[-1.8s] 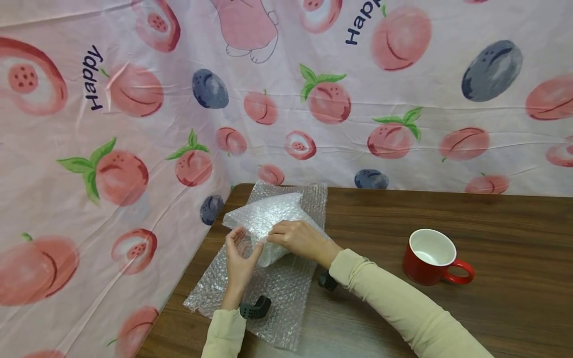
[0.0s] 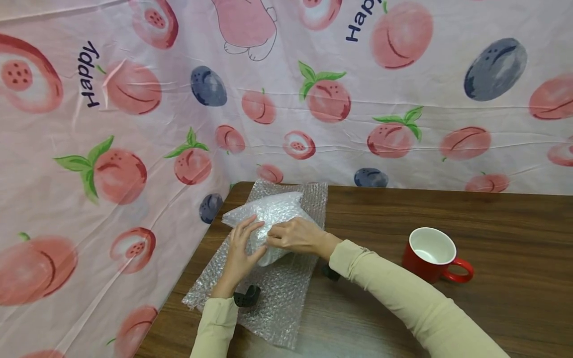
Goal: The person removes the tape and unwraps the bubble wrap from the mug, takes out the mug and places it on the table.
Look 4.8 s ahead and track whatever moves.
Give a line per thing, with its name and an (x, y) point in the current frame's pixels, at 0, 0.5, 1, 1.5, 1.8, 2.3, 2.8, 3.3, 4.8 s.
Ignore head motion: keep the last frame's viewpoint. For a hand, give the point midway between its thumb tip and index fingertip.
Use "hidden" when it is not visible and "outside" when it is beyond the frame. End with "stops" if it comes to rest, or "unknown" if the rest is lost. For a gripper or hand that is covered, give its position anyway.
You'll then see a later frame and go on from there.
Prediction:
right hand: (261, 240) (260, 240) (260, 240) (258, 242) (258, 243) (255, 236) (257, 227) (259, 222) (263, 212)

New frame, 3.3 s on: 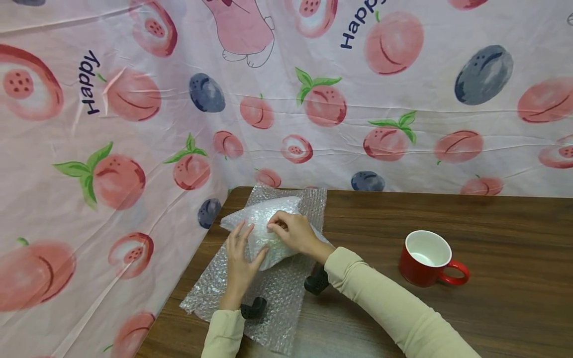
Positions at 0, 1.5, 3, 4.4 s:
left hand: (251, 236) (262, 240) stops
right hand: (259, 226) (263, 216) (267, 180) (267, 180)

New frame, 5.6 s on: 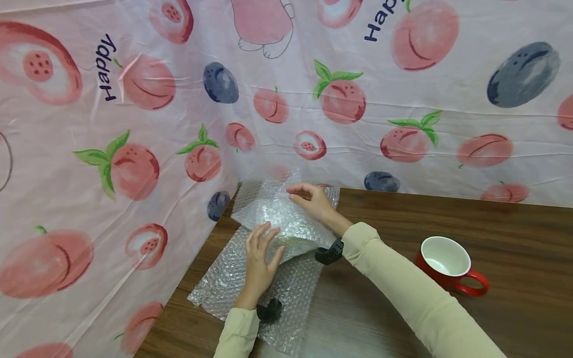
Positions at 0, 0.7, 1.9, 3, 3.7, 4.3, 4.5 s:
right hand: (278, 193) (275, 229) (279, 228) (286, 217) (296, 207) (305, 205) (310, 203)

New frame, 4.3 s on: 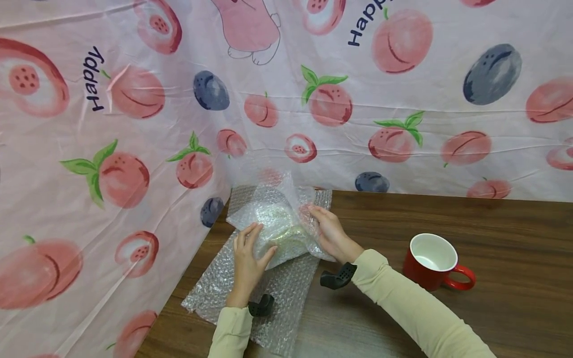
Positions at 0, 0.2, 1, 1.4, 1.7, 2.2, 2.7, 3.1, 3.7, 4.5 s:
right hand: (297, 207) (302, 206) (320, 202) (327, 201) (334, 202) (338, 203) (340, 200) (343, 198) (339, 195) (311, 202)

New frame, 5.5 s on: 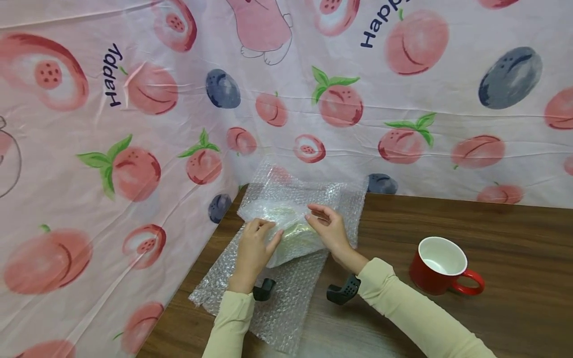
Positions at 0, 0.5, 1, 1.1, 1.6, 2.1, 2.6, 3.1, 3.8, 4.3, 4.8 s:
left hand: (270, 228) (266, 225) (262, 224) (261, 223) (259, 223) (262, 224) (257, 223) (243, 224) (232, 227) (222, 235) (212, 246)
right hand: (297, 210) (297, 213) (292, 213) (290, 213) (279, 224) (278, 228) stops

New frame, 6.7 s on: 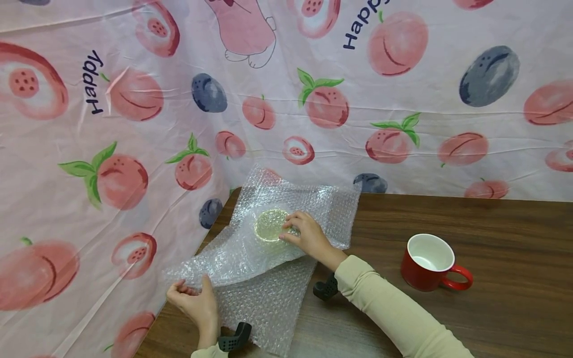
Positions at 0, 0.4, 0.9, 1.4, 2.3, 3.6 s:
left hand: (186, 275) (211, 249) (252, 227) (253, 229) (251, 230) (250, 205)
right hand: (271, 233) (271, 232) (271, 232) (271, 231) (278, 219) (277, 221)

